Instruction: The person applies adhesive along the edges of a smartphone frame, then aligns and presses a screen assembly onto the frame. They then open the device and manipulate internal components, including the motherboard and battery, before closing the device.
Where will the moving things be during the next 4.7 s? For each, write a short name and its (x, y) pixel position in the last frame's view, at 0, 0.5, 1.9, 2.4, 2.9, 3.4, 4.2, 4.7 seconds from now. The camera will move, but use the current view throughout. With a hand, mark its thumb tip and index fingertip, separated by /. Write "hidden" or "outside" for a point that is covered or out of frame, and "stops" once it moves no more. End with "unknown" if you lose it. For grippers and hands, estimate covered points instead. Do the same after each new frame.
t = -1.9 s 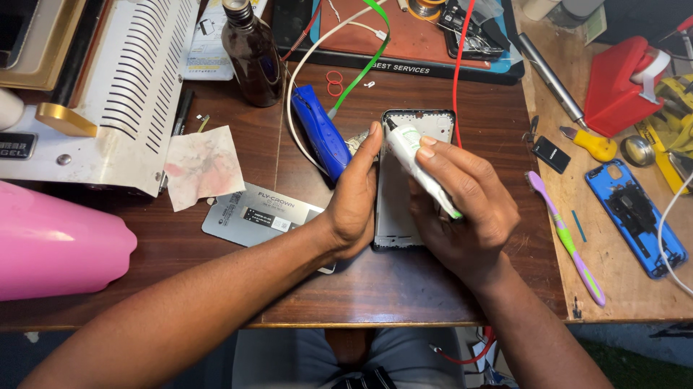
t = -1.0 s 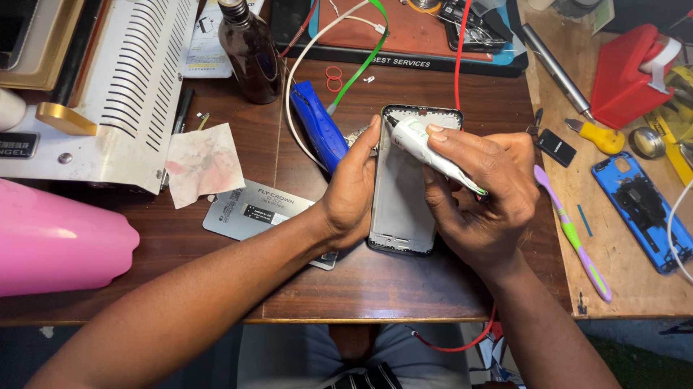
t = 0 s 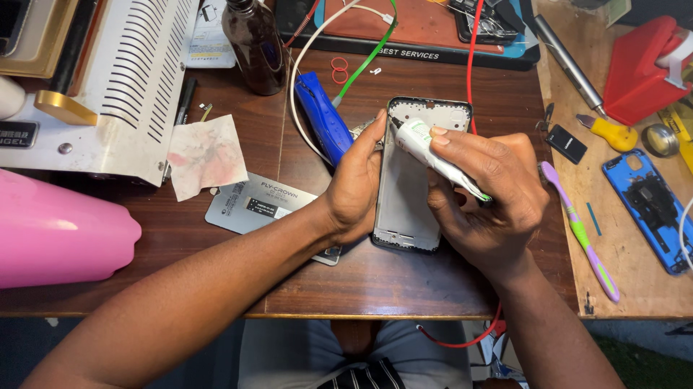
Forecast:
smartphone frame: (419, 174) (418, 175) (418, 173) (421, 170) (421, 170) (423, 168) (424, 161) (423, 151)
white adhesive tube: (439, 160) (439, 154) (439, 160) (439, 165) (438, 171) (437, 175) (432, 178) (430, 181)
left hand: (380, 113)/(441, 128) (379, 113)/(440, 129) (380, 111)/(443, 130) (379, 112)/(442, 131) (378, 111)/(444, 131) (377, 110)/(445, 126) (378, 103)/(450, 120) (376, 97)/(455, 112)
right hand: (427, 163)/(437, 141) (427, 162)/(441, 139) (425, 165)/(437, 142) (422, 181)/(437, 148) (426, 184)/(432, 153) (422, 191)/(435, 159) (420, 197)/(429, 163) (417, 201)/(426, 163)

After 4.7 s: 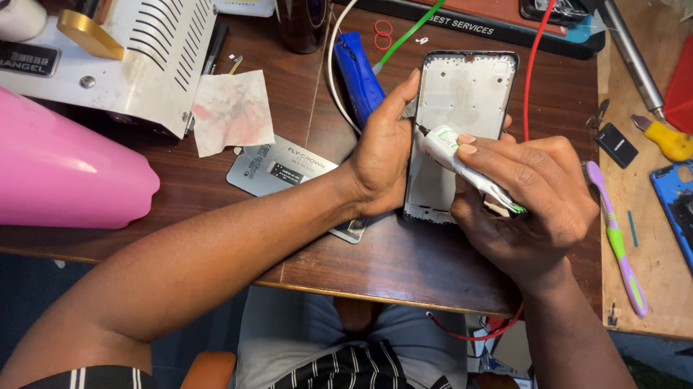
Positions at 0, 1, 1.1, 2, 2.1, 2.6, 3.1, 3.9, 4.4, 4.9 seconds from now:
smartphone frame: (457, 136) (458, 118) (457, 117) (451, 104) (450, 102) (445, 97) (440, 86) (433, 78) (430, 73) (427, 69)
white adhesive tube: (468, 168) (465, 180) (465, 181) (461, 186) (462, 186) (460, 190) (460, 193) (457, 200) stops
left hand: (415, 70)/(498, 97) (402, 55)/(494, 86) (404, 51)/(495, 84) (392, 39)/(489, 66) (390, 39)/(487, 63) (382, 30)/(482, 55) (378, 20)/(477, 40) (366, 9)/(472, 37) (360, 3)/(467, 29) outside/(461, 16)
right hand: (448, 188)/(467, 148) (464, 182)/(463, 158) (461, 187)/(461, 161) (453, 192)/(457, 164) (451, 194)/(457, 167) (447, 189)/(454, 168) (445, 202)/(452, 170) (449, 216)/(453, 178) (456, 214)/(454, 179) (456, 204)/(453, 179)

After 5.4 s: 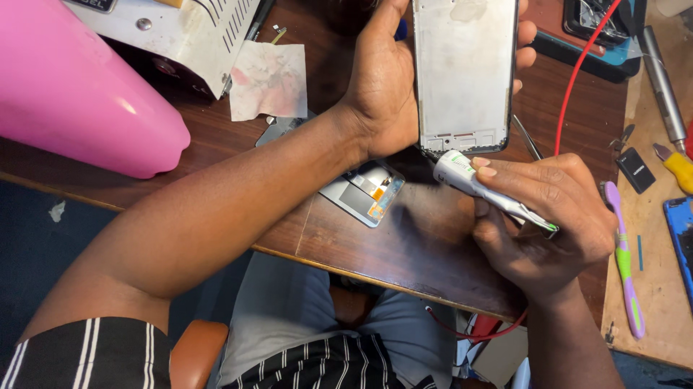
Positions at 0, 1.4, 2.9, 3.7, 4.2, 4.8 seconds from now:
white adhesive tube: (487, 190) (523, 168) (505, 168) (509, 164) (514, 162) (520, 160)
left hand: outside/(507, 10) outside/(502, 14) outside/(484, 22) outside/(481, 24) outside/(486, 23) outside/(487, 22)
right hand: (473, 195)/(488, 169) (513, 170)/(525, 148) (497, 167)/(507, 146) (503, 163)/(512, 143) (508, 163)/(517, 142) (514, 161)/(522, 141)

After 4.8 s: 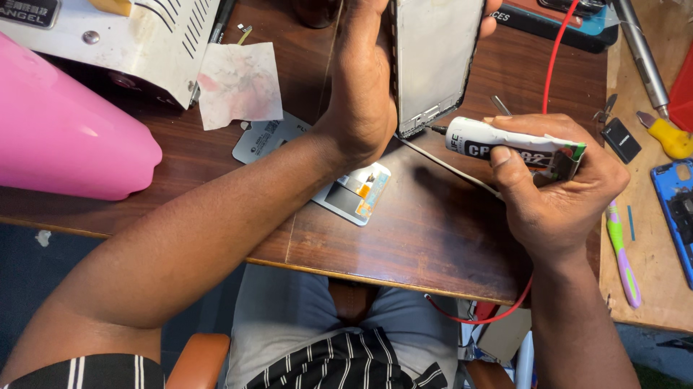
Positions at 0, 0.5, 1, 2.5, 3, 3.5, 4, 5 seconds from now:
white adhesive tube: (508, 146) (513, 144) (519, 140) (534, 133) (538, 129) (519, 142) (516, 141) (507, 149)
right hand: (502, 148)/(508, 127) (508, 145)/(512, 125) (516, 140)/(515, 120) (527, 128)/(533, 110) (531, 129)/(537, 114) (515, 144)/(519, 122) (511, 144)/(515, 120) (500, 151)/(508, 128)

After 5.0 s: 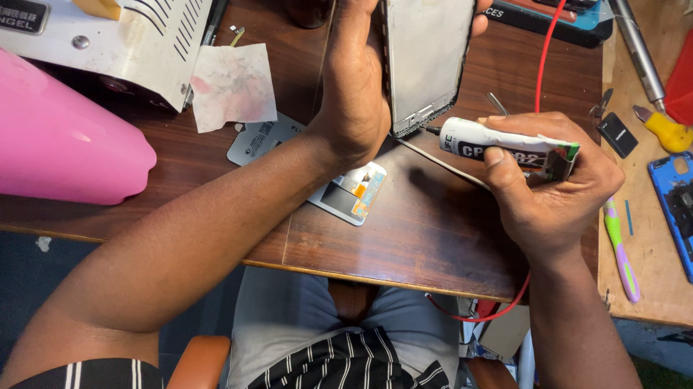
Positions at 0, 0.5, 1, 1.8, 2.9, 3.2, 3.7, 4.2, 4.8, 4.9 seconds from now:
smartphone frame: (428, 45) (428, 47) (431, 68) (441, 323) (366, 304) (339, 281) (354, 260) (366, 274) (366, 286) (375, 294)
white adhesive tube: (502, 147) (498, 149) (632, 92) (537, 82) (469, 114) (460, 134) (458, 168) (441, 224) (436, 248) (447, 259)
left hand: outside/(452, 0) outside/(453, 2) outside/(482, 12) (347, 221)/(486, 263) (266, 243)/(398, 247) (237, 224)/(365, 213) (276, 194)/(400, 203) (297, 217)/(407, 213) (316, 223)/(413, 247) (323, 226)/(425, 257)
right hand: (495, 149)/(503, 127) (493, 153)/(499, 133) (640, 100)/(661, 74) (527, 83)/(548, 64) (467, 112)/(489, 109) (445, 126)/(476, 116) (450, 178)/(468, 142) (443, 228)/(442, 199) (548, 174)/(552, 155) (523, 176)/(528, 159)

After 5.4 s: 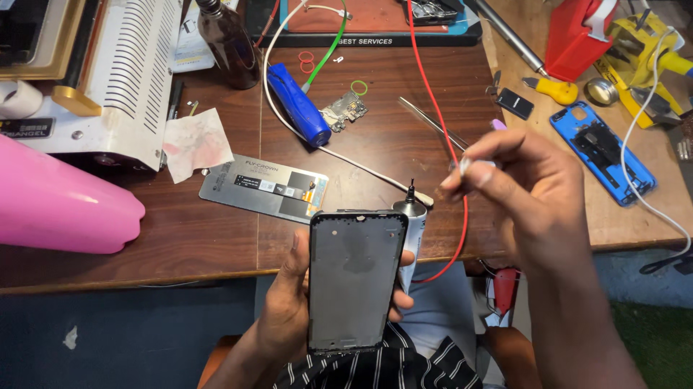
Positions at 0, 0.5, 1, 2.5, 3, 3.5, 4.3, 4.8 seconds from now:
smartphone frame: (353, 281) (361, 286) (365, 291) (374, 310) (386, 321) (379, 316) (362, 298) (368, 292)
white adhesive tube: (413, 238) (422, 244) (426, 253) (439, 280) (453, 298) (450, 292) (429, 274) (429, 262)
small white tube cap with pin: (468, 166) (448, 177) (452, 192) (474, 211) (479, 223) (482, 218) (435, 217) (432, 216)
left hand: (292, 230)/(397, 246) (299, 232)/(406, 247) (302, 238)/(407, 251) (318, 252)/(419, 268) (337, 260)/(431, 280) (326, 258)/(423, 275) (314, 227)/(410, 245) (324, 219)/(408, 230)
right hand: (479, 166)/(476, 153) (452, 183)/(444, 169) (454, 195)/(448, 180) (483, 212)/(468, 207) (488, 227)/(470, 221) (479, 238)/(465, 234) (445, 211)/(429, 220) (438, 199)/(430, 209)

